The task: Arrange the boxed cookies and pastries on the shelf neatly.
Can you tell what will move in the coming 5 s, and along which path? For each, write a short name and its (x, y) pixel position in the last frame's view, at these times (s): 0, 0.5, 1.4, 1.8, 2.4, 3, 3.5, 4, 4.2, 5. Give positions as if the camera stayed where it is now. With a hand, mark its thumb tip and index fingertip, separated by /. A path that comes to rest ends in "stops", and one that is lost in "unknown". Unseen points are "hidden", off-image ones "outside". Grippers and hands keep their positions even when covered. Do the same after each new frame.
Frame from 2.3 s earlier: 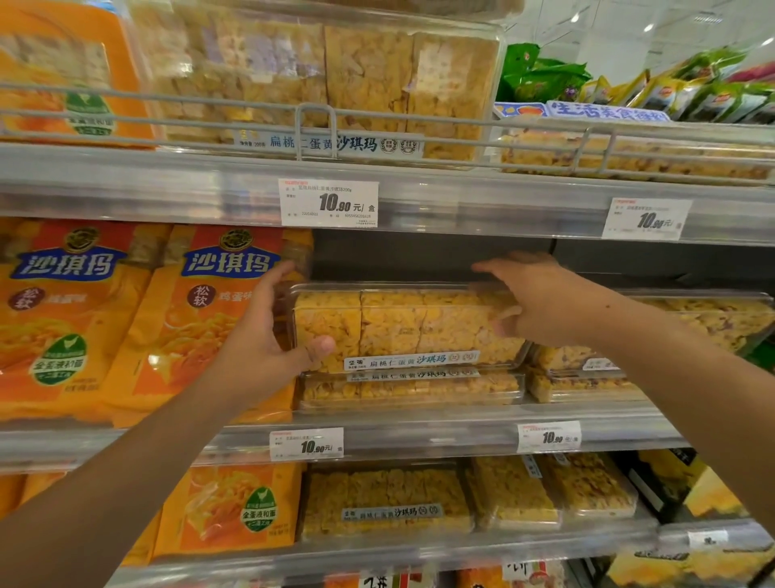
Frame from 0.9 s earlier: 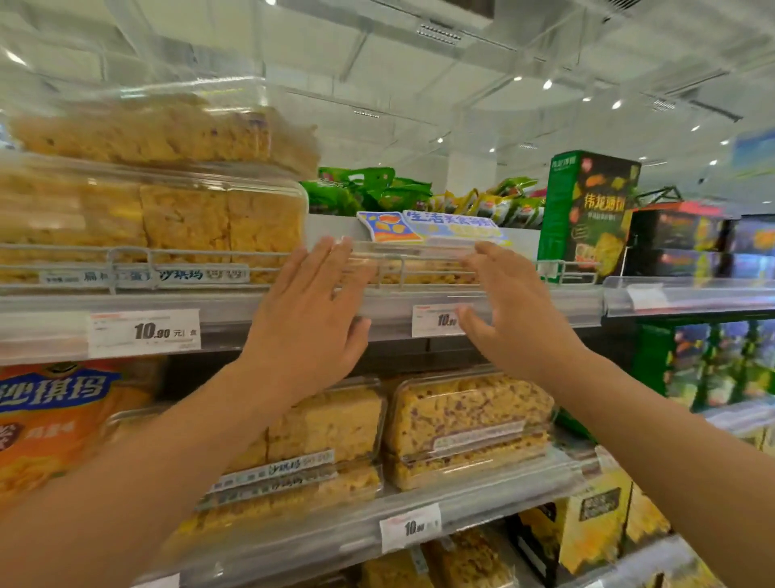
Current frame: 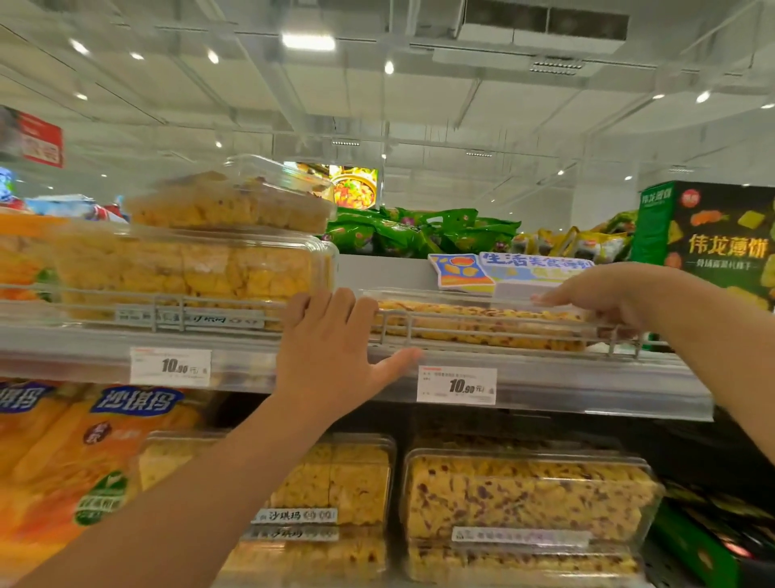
clear box of cranberry sachima: (478, 325) (460, 287) (452, 288) (447, 287) (441, 287) (352, 288) stops
clear box of cranberry sachima: (230, 200) (230, 200) (230, 200) (230, 200) (230, 200) (230, 200) (229, 205) (430, 210) (468, 218) (479, 272)
left hand: (417, 339)/(363, 318) (412, 342)/(360, 316) (409, 340)/(360, 312) (409, 340)/(359, 313) (408, 338)/(360, 312) (344, 355)/(354, 304) (344, 361)/(354, 317) (284, 202)/(285, 207) (387, 226)/(356, 199) (458, 286)/(437, 208)
right hand: (532, 304)/(564, 310) (529, 309)/(547, 281) (536, 305)/(545, 273) (518, 303)/(540, 250) (526, 282)/(541, 229) (276, 148)/(306, 195) (296, 179)/(308, 193) (554, 214)/(545, 203) (608, 226)/(593, 207) (591, 276)/(598, 220)

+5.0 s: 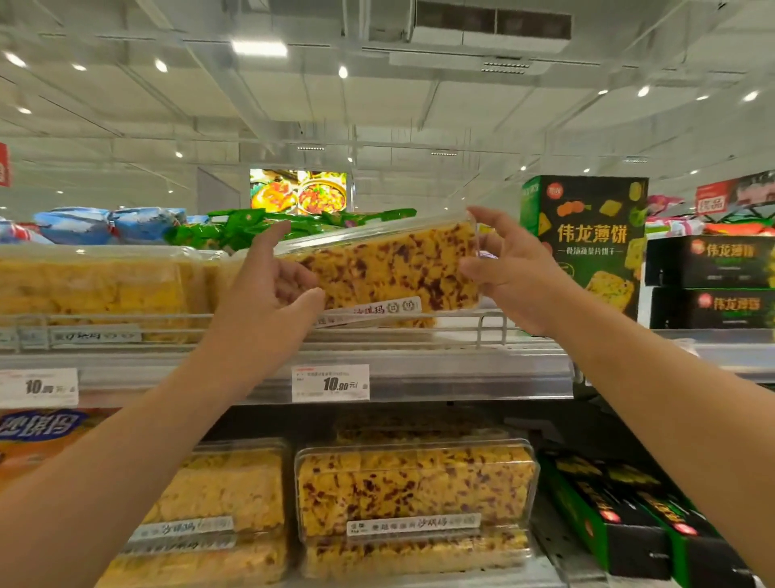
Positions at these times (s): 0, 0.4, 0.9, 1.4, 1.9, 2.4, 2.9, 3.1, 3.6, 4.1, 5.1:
clear box of cranberry sachima: (363, 273) (339, 291) (338, 292) (334, 293) (332, 291) (318, 290) stops
left hand: (321, 288)/(291, 214) (347, 294)/(337, 233) (349, 301)/(324, 238) (347, 301)/(321, 240) (345, 299)/(322, 236) (359, 348)/(349, 289) (417, 412)/(417, 347) (413, 412)/(414, 351) (441, 401)/(424, 337) (599, 408)/(604, 325) (585, 274)/(549, 264)
right hand: (459, 270)/(461, 217) (443, 300)/(445, 244) (433, 292)/(446, 248) (434, 293)/(443, 250) (427, 288)/(456, 239) (449, 305)/(463, 263) (546, 397)/(529, 348) (547, 410)/(531, 353) (599, 409)/(571, 357) (687, 390)/(667, 340) (686, 390)/(662, 338)

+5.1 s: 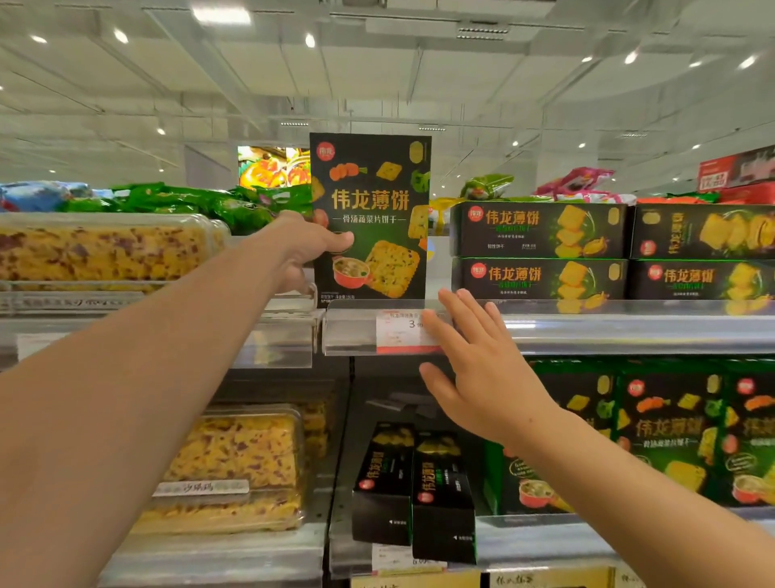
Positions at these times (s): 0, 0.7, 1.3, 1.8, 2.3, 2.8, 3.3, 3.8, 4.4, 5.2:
large black-green vegetable cracker box: (369, 218) (361, 119) (349, 337) (245, 395) (137, 395) (147, 365) (179, 359) (190, 352) (161, 370) (197, 366)
slim black cracker box: (442, 495) (442, 495) (440, 505) (446, 547) (335, 342) (347, 253) (353, 247) (376, 225) (369, 282) (384, 285)
left hand: (357, 245)/(336, 235) (335, 163)/(303, 159) (299, 379)/(272, 357) (198, 434)/(170, 395) (91, 441)/(75, 394) (107, 409)/(86, 367) (144, 402)/(121, 364) (154, 393)/(134, 355) (124, 413)/(105, 376) (162, 405)/(147, 371)
right hand: (421, 362)/(420, 310) (400, 537)/(393, 442) (441, 553)/(427, 474) outside/(423, 518) (363, 438)/(415, 204) (370, 303)/(354, 217) (351, 278)/(366, 206) (345, 184)/(346, 122) (298, 263)/(288, 229) (352, 272)/(341, 246)

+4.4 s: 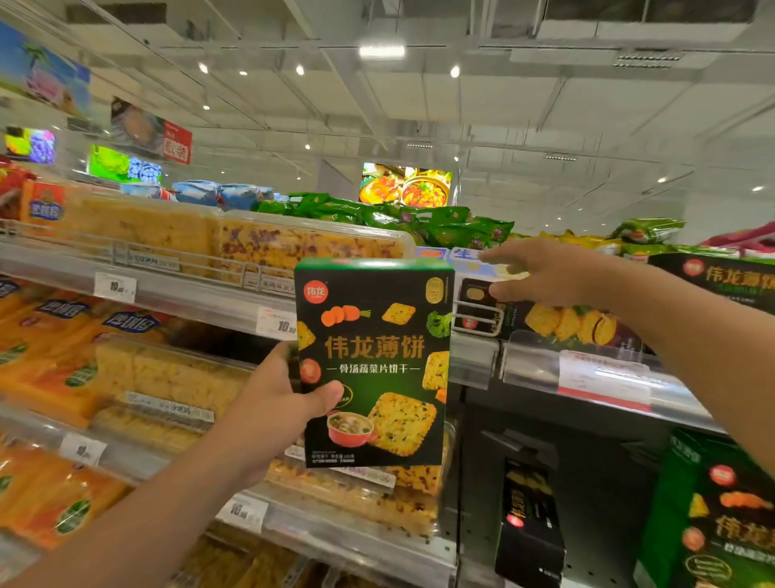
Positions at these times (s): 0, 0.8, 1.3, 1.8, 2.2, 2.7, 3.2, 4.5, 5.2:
large black-green vegetable cracker box: (373, 361) (397, 365) (406, 365) (410, 393) (402, 389) (408, 389) (414, 389) (391, 370) (386, 376)
slim black cracker box: (551, 318) (564, 324) stops
slim black cracker box: (529, 524) (529, 524) (529, 524) (526, 531) (520, 536) (513, 528) (517, 535) (547, 246) (573, 264)
left hand: (340, 390)/(331, 356) (365, 391)/(357, 359) (372, 392)/(364, 358) (376, 420)/(364, 384) (370, 413)/(360, 380) (375, 414)/(367, 381) (382, 413)/(372, 381) (356, 394)/(344, 360) (349, 403)/(335, 367)
right hand: (486, 288)/(475, 254) (537, 306)/(523, 278) (615, 400)/(594, 387) outside/(517, 507) outside/(501, 506) (558, 531)/(493, 493) (536, 568)/(516, 511) (531, 252)/(510, 207) (549, 272)/(532, 244)

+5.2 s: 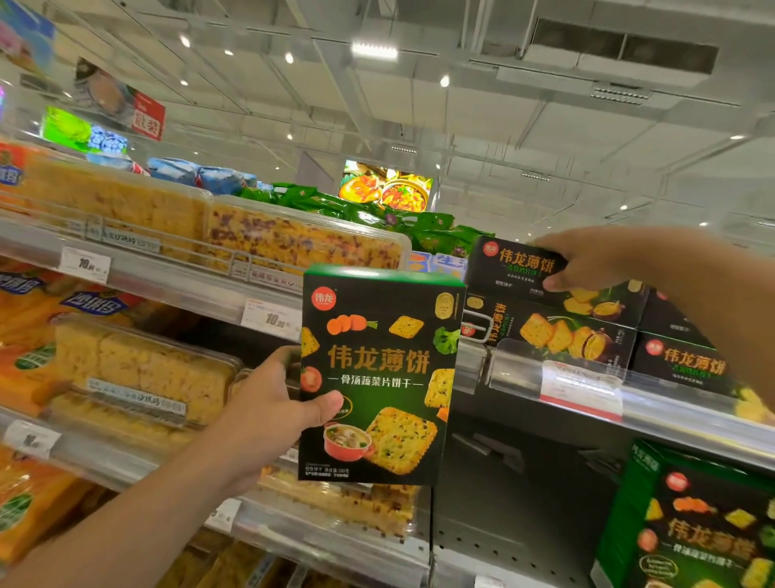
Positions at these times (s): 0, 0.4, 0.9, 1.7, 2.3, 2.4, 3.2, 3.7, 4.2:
large black-green vegetable cracker box: (378, 376) (393, 400) (544, 513) (579, 513) (556, 497) (555, 499) (582, 508) (565, 507) (585, 498)
left hand: (339, 401)/(327, 363) (354, 426)/(343, 385) (483, 509)/(470, 441) (505, 384)/(506, 346) (507, 379)/(509, 340) (508, 381)/(510, 342) (504, 377)/(508, 339) (494, 380)/(493, 347) (770, 508)/outside
right hand: (538, 285)/(522, 256) (504, 321)/(480, 236) (588, 487)/(571, 384) (590, 498)/(581, 428) (579, 456)/(570, 400) (581, 455)/(566, 403) (608, 461)/(592, 406) (601, 475)/(587, 414) outside

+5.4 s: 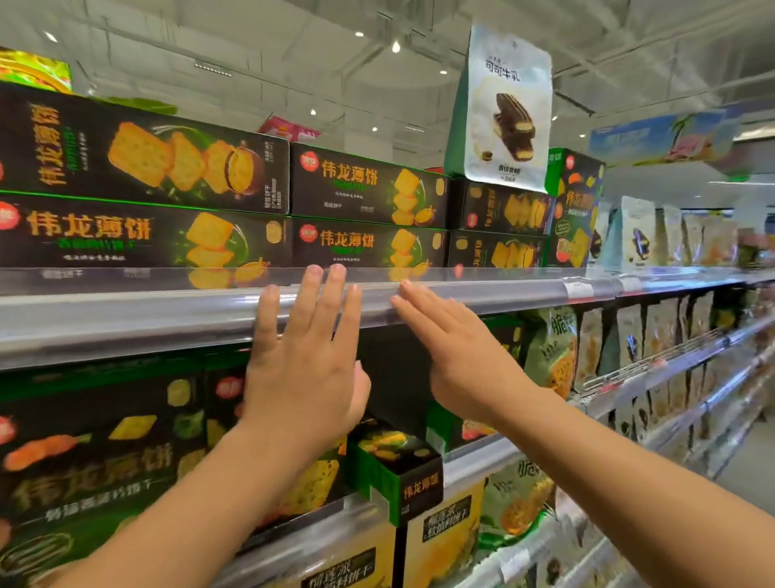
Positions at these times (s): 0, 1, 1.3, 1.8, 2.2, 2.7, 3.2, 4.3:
slim black cracker box: (395, 467) (395, 466) (386, 458) (452, 390) (535, 373) (675, 358) (676, 323) (669, 314)
large black-green vegetable cracker box: (574, 209) (574, 209) (574, 209) (574, 209) (574, 209) (574, 209) (580, 217) (654, 191)
left hand: (345, 373)/(340, 292) (462, 547)/(416, 461) (416, 531)/(415, 453) (506, 378)/(472, 307) (544, 273)/(540, 266) (620, 265)/(610, 247) (579, 209)/(582, 152) (657, 163)/(645, 132)
right hand: (438, 358)/(393, 290) (463, 321)/(454, 283) (460, 322)/(455, 281) (490, 428)/(468, 326) (573, 399)/(552, 327) (703, 371)/(685, 313) (707, 332)/(694, 287) (705, 322)/(687, 276)

